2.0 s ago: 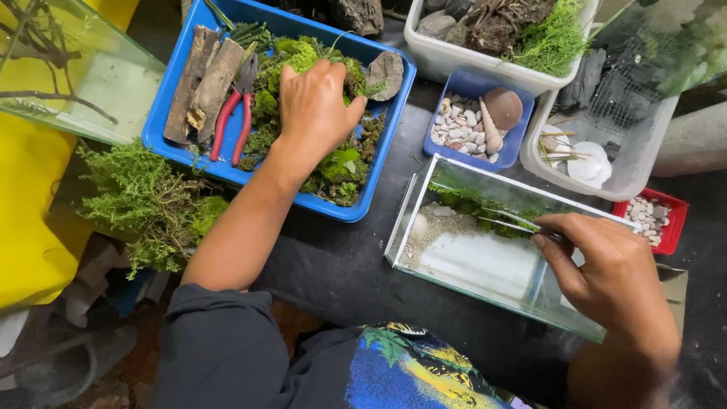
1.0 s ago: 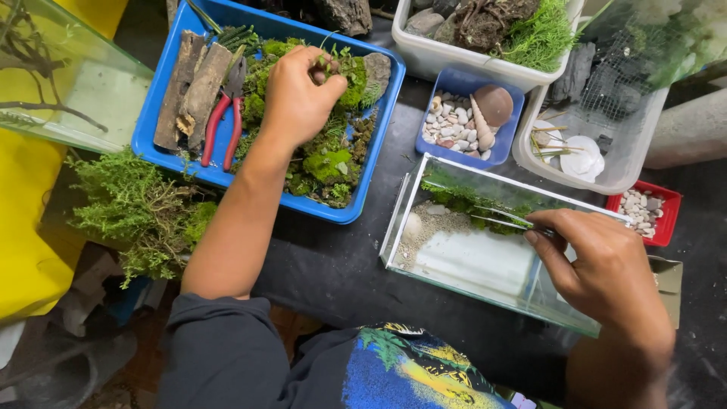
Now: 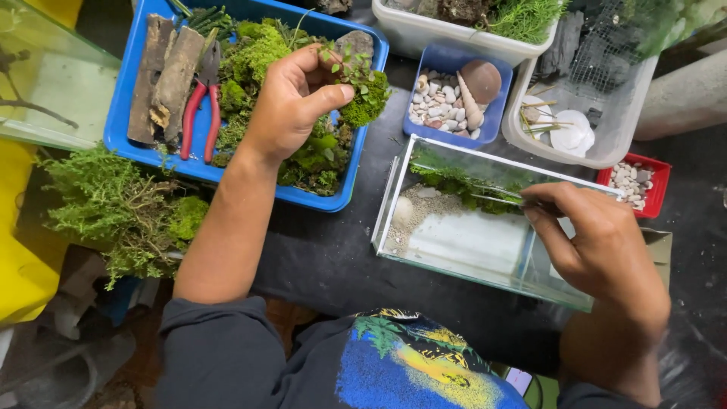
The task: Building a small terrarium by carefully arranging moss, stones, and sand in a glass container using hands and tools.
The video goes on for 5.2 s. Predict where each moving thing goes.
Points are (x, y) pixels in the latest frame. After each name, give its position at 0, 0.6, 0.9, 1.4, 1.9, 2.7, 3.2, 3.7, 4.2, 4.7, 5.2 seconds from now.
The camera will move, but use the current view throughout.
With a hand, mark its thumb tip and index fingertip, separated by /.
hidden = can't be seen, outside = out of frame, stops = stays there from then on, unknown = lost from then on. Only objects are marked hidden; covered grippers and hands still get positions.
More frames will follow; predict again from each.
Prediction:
moss clump with small leafy sprigs: (362, 93) (403, 132) (445, 153) (497, 195) (491, 203) (477, 204) (427, 234) (414, 242) (420, 237) stops
curved metal tweezers: (509, 199) (501, 211) (536, 216) (582, 182) (561, 192) (540, 197) (450, 218) (435, 222) (448, 225) stops
left hand: (352, 89)/(353, 73) (393, 125)/(397, 113) (431, 144)/(427, 130) (483, 182)/(492, 176) (492, 186)/(502, 177) (466, 172)/(478, 144) (448, 180)/(452, 175) stops
right hand: (531, 211)/(528, 197) (524, 224)/(516, 206) (510, 229)/(521, 211) (530, 201)/(527, 180) (507, 214)/(510, 190) (499, 217)/(497, 200) (447, 239)/(453, 232) (430, 242)/(430, 224) (440, 246)/(456, 213) (442, 220)/(428, 209) (449, 213)/(431, 191)

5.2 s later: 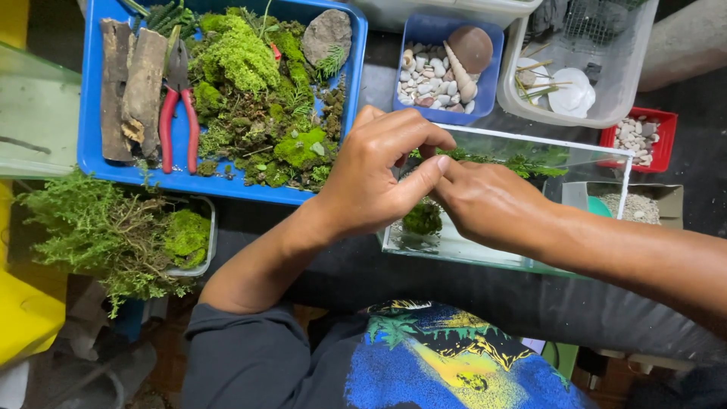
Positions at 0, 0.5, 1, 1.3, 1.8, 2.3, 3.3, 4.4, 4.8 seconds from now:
moss clump with small leafy sprigs: (421, 217) (421, 219) (424, 217) (424, 219) (421, 220) (420, 220) (421, 221) (409, 225) (408, 229)
curved metal tweezers: (445, 202) (443, 200) (464, 205) (465, 208) (463, 222) (454, 214) (436, 198) (450, 191) (445, 211)
right hand: (450, 192)/(429, 171) (473, 198)/(475, 194) (481, 200)/(497, 209) (479, 205)/(492, 214) (480, 223)/(488, 231) (470, 186)/(471, 187) (451, 192)/(464, 202) (465, 198)/(470, 191) (461, 213)/(472, 213)

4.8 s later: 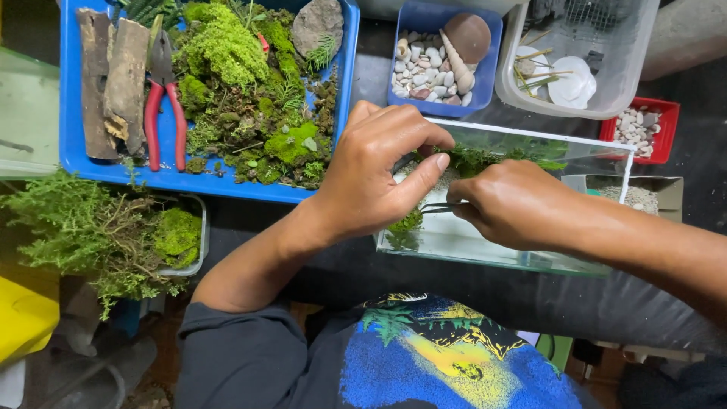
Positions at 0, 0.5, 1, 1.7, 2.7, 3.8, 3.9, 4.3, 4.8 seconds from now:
curved metal tweezers: (442, 207) (444, 207) (439, 221) hidden hidden (540, 216) (546, 219) (554, 233) (570, 228)
left hand: (445, 155)/(444, 155) (447, 155)/(445, 156) (446, 154)/(446, 154) (446, 155)/(445, 155) (444, 158)/(441, 157) (401, 202)/(412, 215) (410, 214)/(417, 219) (413, 218)/(412, 221) (408, 215)/(410, 219)
right hand: (459, 208)/(470, 208) (460, 208)/(477, 214) (461, 216)/(478, 219) (446, 195)/(447, 200) (463, 185)/(452, 181) (562, 235)/(555, 214) (573, 234)/(567, 218) (578, 251)/(578, 236) (597, 244)/(601, 230)

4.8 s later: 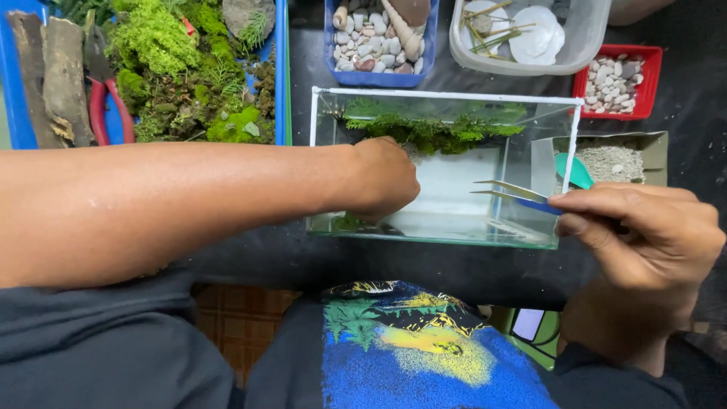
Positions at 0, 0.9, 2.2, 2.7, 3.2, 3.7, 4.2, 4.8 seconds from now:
moss clump with small leafy sprigs: hidden hidden (479, 182) (479, 179) (490, 165) (493, 161) stops
curved metal tweezers: (525, 195) (526, 197) (560, 188) (560, 184) stops
left hand: (371, 194)/(376, 199) (374, 202)/(377, 199) (445, 172)/(467, 157) (429, 201)/(436, 207) (435, 194)/(470, 191) (426, 199)/(480, 177) (435, 187)/(495, 167) (460, 209)/(489, 170)
right hand: (553, 212)/(557, 196) (553, 216)/(557, 198) (599, 204)/(604, 188) (600, 202)/(604, 188) (602, 204)/(604, 187) (600, 203)/(602, 186) stops

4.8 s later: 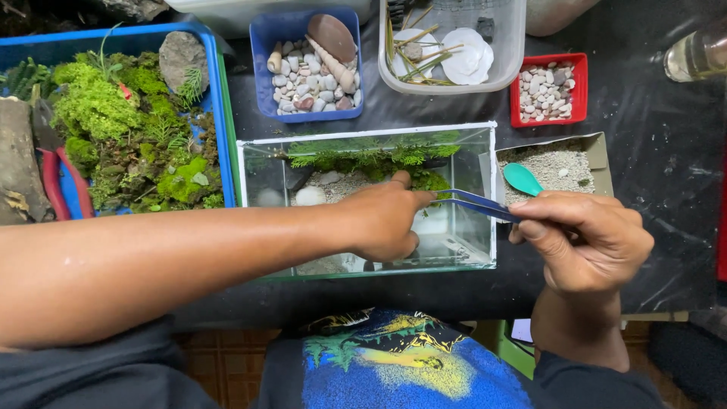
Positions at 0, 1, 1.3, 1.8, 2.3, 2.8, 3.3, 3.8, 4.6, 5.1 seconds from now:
moss clump with small leafy sprigs: (429, 183) (436, 184) (440, 196) (444, 198) (443, 199) (443, 197) (440, 198) (440, 198) (423, 199) (424, 199)
curved metal tweezers: (482, 204) (486, 200) (487, 199) (488, 198) (488, 199) (489, 198) (488, 197) (492, 189) hidden hidden
left hand: (406, 236)/(435, 192) (399, 225)/(450, 192) (394, 235)/(434, 193) (398, 224)/(438, 188) (386, 214)/(407, 213) (385, 227)/(428, 199) (377, 230)/(421, 213) (333, 211)/(341, 204) (297, 192)/(311, 181) (304, 193)/(314, 180)
right hand: (520, 218)/(523, 203) (517, 211)/(517, 199) (518, 210)/(517, 198) (518, 209)/(520, 194) (519, 210)/(519, 198) (519, 207)/(519, 195) (520, 208)/(516, 195) (516, 206)/(516, 188) (480, 201)/(469, 220) (467, 199)/(468, 212)

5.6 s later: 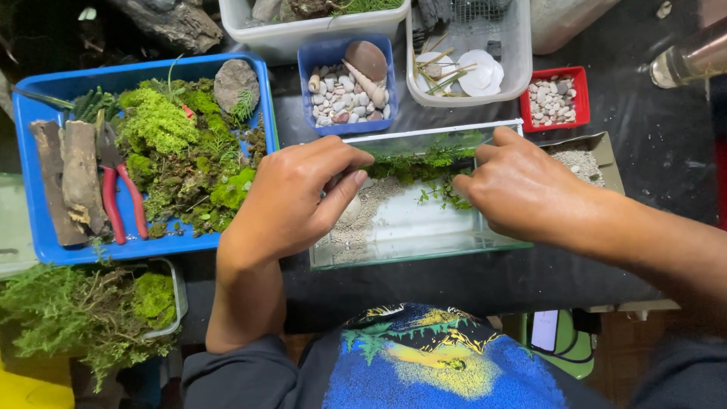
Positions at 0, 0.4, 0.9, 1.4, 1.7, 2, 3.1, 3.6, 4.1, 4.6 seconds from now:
curved metal tweezers: hidden hidden (523, 188) (573, 174) (616, 141) (550, 169) hidden hidden hidden hidden
teal plastic spoon: (545, 173) (545, 173) (545, 173) (545, 173) (545, 173) (545, 173) (551, 169) (542, 178) (564, 162) (575, 177)
left hand: (363, 174)/(367, 167) (362, 172)/(368, 165) (368, 181)/(370, 174) (367, 181)/(373, 175) (371, 179)/(375, 173) (375, 176)/(379, 172) (381, 175)/(382, 172) stops
right hand: (495, 186)/(492, 198) (512, 181)/(515, 169) (546, 195)/(562, 180) (591, 192)/(614, 182) (635, 173)/(657, 175) (572, 184)/(580, 185) (560, 184)/(565, 183) (555, 195)/(559, 188) (577, 184)/(577, 182) (599, 189)/(599, 167)

